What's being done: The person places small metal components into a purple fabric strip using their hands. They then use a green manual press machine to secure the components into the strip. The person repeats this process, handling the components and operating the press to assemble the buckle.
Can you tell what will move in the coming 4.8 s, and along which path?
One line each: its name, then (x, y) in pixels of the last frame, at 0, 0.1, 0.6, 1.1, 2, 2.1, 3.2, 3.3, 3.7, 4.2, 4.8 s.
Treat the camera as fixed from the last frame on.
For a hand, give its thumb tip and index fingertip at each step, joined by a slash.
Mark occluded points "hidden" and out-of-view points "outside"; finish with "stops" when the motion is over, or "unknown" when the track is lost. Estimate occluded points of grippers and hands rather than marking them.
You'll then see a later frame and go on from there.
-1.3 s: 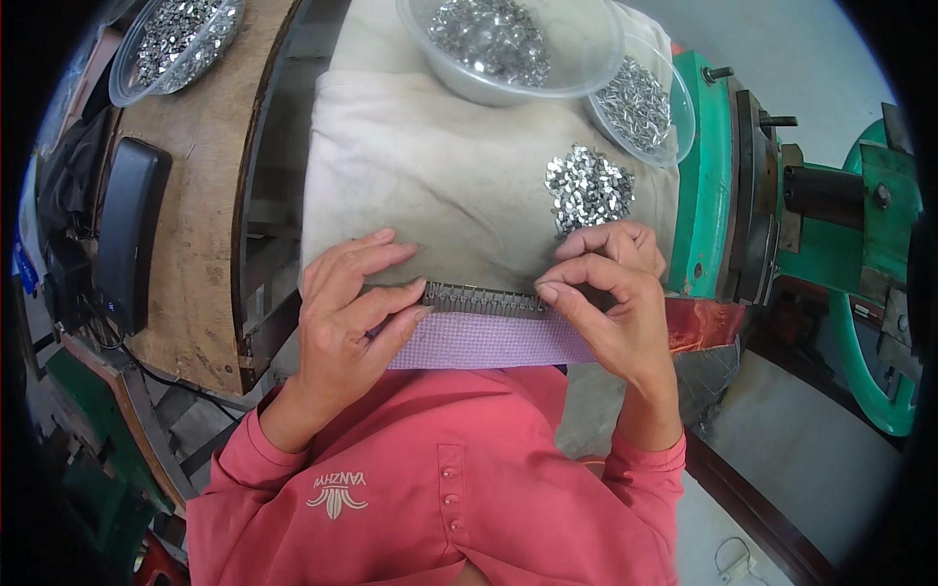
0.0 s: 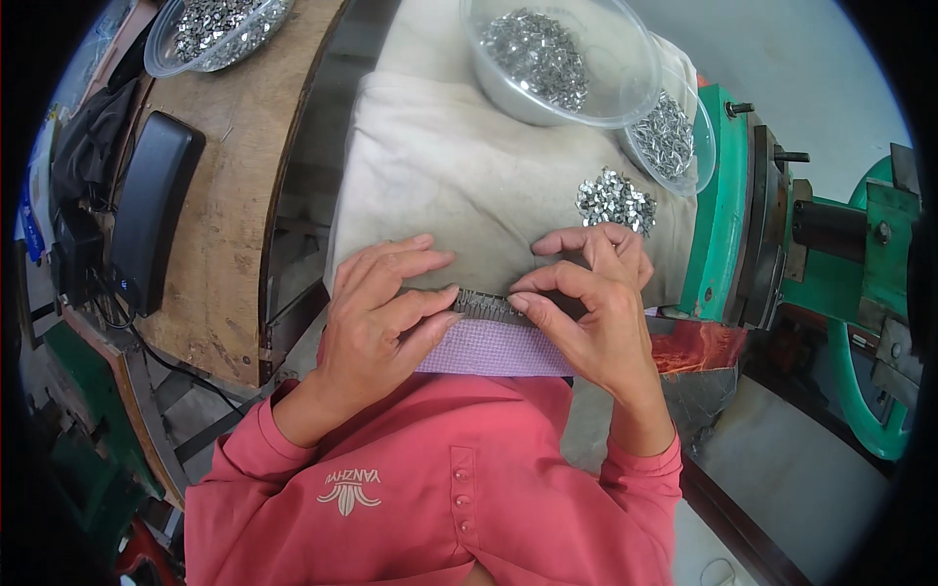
slotted dark metal jig strip: (501, 306) (496, 308) (497, 311) (505, 310) (511, 311) (511, 312) hidden hidden (512, 311) (506, 310) (468, 307)
right hand: (518, 309)/(526, 292) (504, 306)/(514, 288) (473, 301)/(483, 286) (505, 283)/(515, 272) (546, 268)/(550, 256) (536, 275)/(540, 264) (475, 299)/(484, 285) (476, 299)/(485, 285) (633, 190)/(645, 182) (509, 273)/(516, 261) (472, 297)/(477, 285)

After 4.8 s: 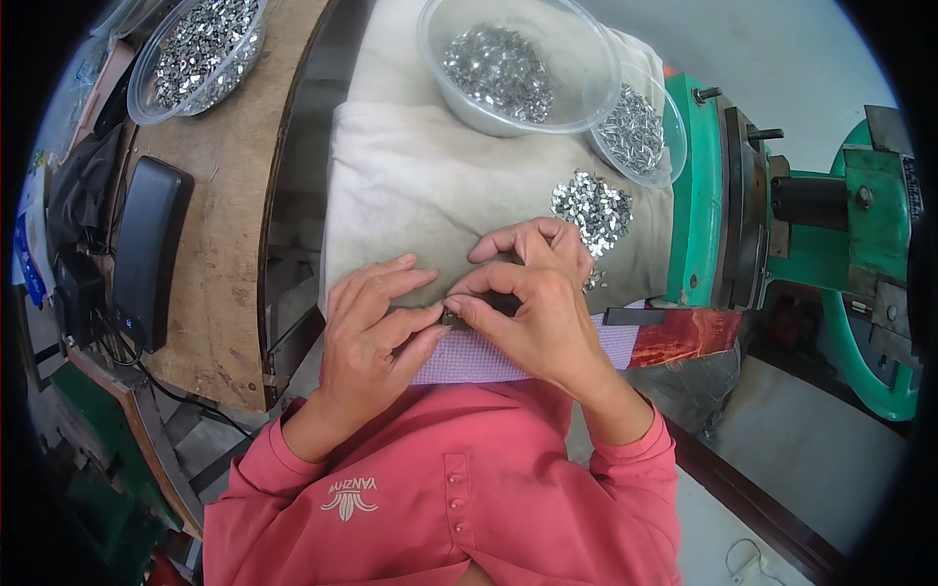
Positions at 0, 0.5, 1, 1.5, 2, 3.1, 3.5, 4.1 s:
slotted dark metal jig strip: (457, 318) (498, 317) (496, 325) (492, 324) (491, 322) (489, 318) (481, 317) (485, 312)
flat dark metal bar: (633, 316) (633, 316) (631, 316) (627, 316) (627, 311) (507, 319) (479, 316) (487, 326)
left hand: (434, 333)/(432, 314) (431, 335)/(431, 308) (430, 342)/(431, 320) (424, 337)/(422, 318) (422, 334)/(420, 315) (417, 318)/(406, 309) (427, 314)/(409, 315) (426, 326)/(413, 311)
right hand: (460, 308)/(464, 296) (642, 155)/(649, 146) (640, 317)/(647, 307) (629, 334)/(647, 308) (629, 331)/(642, 311) (535, 335)/(548, 309) (511, 336)/(518, 308) (524, 337)/(542, 310)

